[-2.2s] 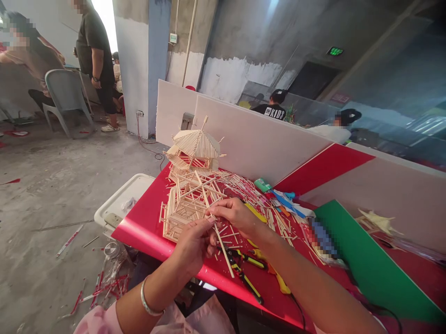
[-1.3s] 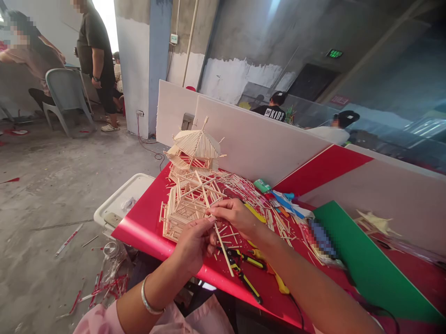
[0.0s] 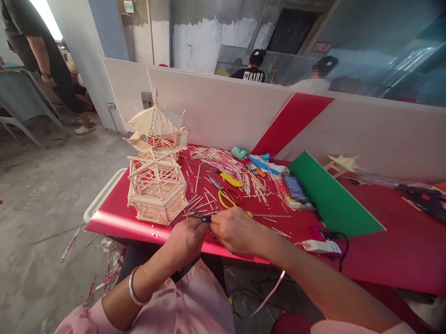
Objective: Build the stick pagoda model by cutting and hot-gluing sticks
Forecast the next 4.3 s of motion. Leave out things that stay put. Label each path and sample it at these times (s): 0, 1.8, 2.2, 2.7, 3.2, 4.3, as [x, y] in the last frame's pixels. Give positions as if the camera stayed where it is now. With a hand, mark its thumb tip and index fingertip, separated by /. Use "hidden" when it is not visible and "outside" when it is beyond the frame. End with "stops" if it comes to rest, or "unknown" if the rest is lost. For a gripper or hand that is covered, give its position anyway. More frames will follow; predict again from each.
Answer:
thin wooden stick: hidden [225, 192] [228, 200] [223, 201] [217, 202] [216, 205]
black and yellow wire stripper pliers: [208, 219] [231, 239] [222, 234] [216, 234] [215, 234] [226, 243]
left hand: [203, 233]/[207, 240] [210, 207]/[208, 218] [207, 213]/[203, 225] [204, 215]/[198, 226] [204, 218]/[197, 229] [199, 218]/[199, 228]
right hand: [214, 232]/[217, 235] [231, 262]/[223, 228] [223, 255]/[220, 223] [221, 256]/[214, 224] [220, 257]/[215, 227] [231, 272]/[226, 261]

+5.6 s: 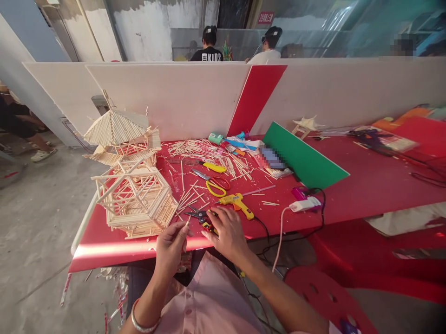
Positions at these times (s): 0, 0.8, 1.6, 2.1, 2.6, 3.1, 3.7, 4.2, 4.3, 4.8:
thin wooden stick: [188, 221] [198, 229] [201, 224] [200, 223] [200, 225] [201, 221] [197, 212] [195, 202] [194, 192] [201, 183]
yellow-handled scissors: [211, 183] [211, 183] [211, 183] [211, 183] [211, 183] [211, 183] [210, 182] [212, 169] [217, 171] [228, 197]
left hand: [188, 226]/[189, 226] [203, 231]/[202, 238] [204, 225]/[204, 227] [201, 224]/[199, 226] [203, 225]/[202, 229] [204, 222]/[204, 224] [199, 215]/[200, 215] [197, 203]/[196, 201] [197, 194]/[195, 192] [201, 183]/[204, 181]
right hand: [206, 229]/[205, 213] [199, 223]/[198, 226] [203, 216]/[202, 222] [200, 215]/[198, 223] [202, 219]/[202, 225] [219, 207]/[215, 210] [216, 189]/[216, 182] [211, 174]/[214, 159] [210, 174]/[214, 162] [221, 196]/[218, 179]

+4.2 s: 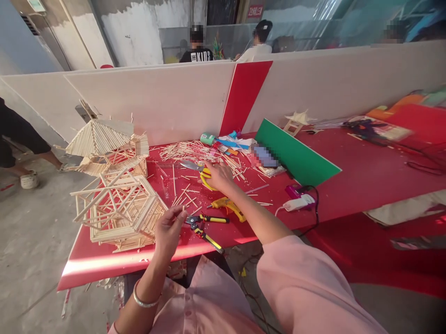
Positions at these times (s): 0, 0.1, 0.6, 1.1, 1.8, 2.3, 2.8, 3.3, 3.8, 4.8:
thin wooden stick: [183, 210] [183, 199] [190, 189] [190, 188] [187, 188] [186, 189] [190, 188] [187, 189] [189, 184] [187, 189]
yellow-handled scissors: [202, 173] [206, 176] [217, 202] [215, 201] [214, 200] [215, 198] [215, 199] [214, 199] stops
left hand: [185, 211]/[185, 208] [184, 202]/[184, 199] [190, 189]/[193, 187] [191, 190]/[195, 192] [189, 188]/[192, 193] [188, 190]/[193, 193] [191, 190]/[193, 197] [188, 191]/[191, 192] [190, 185]/[193, 187] [190, 189]/[191, 191]
right hand: [202, 178]/[205, 163] [200, 179]/[204, 166] [210, 202]/[207, 184] [207, 202]/[205, 187] [205, 201]/[204, 188] [205, 203]/[203, 187] [208, 200]/[205, 191] [204, 203]/[202, 188] [203, 199]/[205, 185] [201, 202]/[206, 194]

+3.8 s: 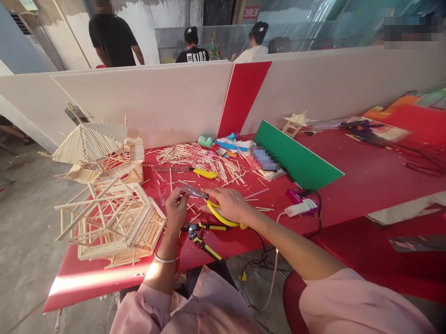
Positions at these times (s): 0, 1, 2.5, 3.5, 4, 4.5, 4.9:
thin wooden stick: [186, 191] [185, 196] [186, 198] [186, 198] [186, 200] [165, 235] [116, 249]
yellow-handled scissors: [212, 203] [210, 206] [210, 214] [206, 214] [211, 190] [196, 202] [196, 202]
left hand: [188, 192]/[190, 194] [187, 196]/[188, 197] [190, 200]/[192, 200] [188, 198]/[191, 202] [189, 201]/[190, 201] [161, 232]/[163, 233] [108, 253]/[120, 255]
right hand: [202, 208]/[203, 192] [199, 211]/[205, 201] [208, 214]/[204, 201] [206, 213]/[201, 202] [210, 189]/[210, 180] [170, 243]/[168, 241] [115, 242]/[124, 249]

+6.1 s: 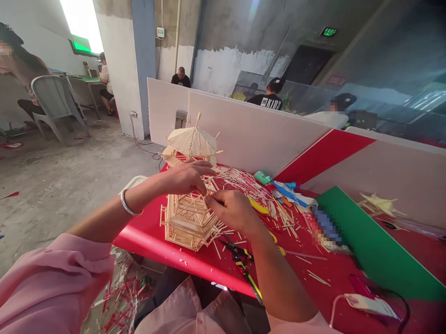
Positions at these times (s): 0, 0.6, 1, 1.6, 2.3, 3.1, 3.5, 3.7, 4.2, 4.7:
thin wooden stick: [207, 192] [221, 191] [208, 166] [201, 174] [197, 178] [199, 177] [200, 179] [201, 180] [207, 188] [211, 190]
yellow hot glue gun: [281, 250] [277, 251] [274, 251] [295, 240] [233, 179] [232, 179] [233, 181] [235, 184] [241, 194] [246, 202]
left hand: [201, 188]/[206, 198] [206, 190]/[207, 198] [212, 175]/[209, 173] [203, 181]/[202, 181] [197, 183]/[198, 185] [201, 185]/[202, 186] [202, 185]/[204, 186] [202, 185]/[206, 187] [202, 187]/[207, 191] [203, 190]/[206, 196]
right hand: [206, 197]/[214, 213] [232, 210]/[226, 206] [283, 264]/[283, 260] [293, 254]/[288, 247] [236, 188]/[242, 178] [236, 186]/[240, 179] [239, 189]/[241, 182] [240, 192]/[241, 184] [245, 201]/[248, 194] [249, 209]/[252, 202]

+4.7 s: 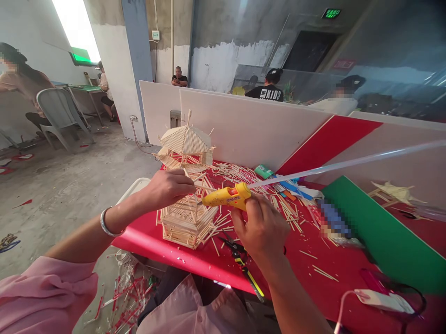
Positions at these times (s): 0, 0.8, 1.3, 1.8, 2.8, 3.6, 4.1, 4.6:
thin wooden stick: [200, 187] [203, 188] [204, 186] [192, 182] [182, 196] [194, 188] stops
yellow hot glue gun: [232, 197] [286, 236] [271, 240] [269, 242] [263, 248] [263, 248] [263, 248] hidden
left hand: [191, 187]/[196, 193] [194, 194]/[194, 197] [196, 193]/[196, 196] [183, 188]/[191, 188] [170, 202]/[172, 195] [188, 193]/[194, 190] stops
right hand: [238, 204]/[240, 197] [275, 240]/[287, 248] [267, 244]/[274, 253] [226, 208]/[220, 209] [192, 192]/[205, 203] [197, 189]/[197, 189] stops

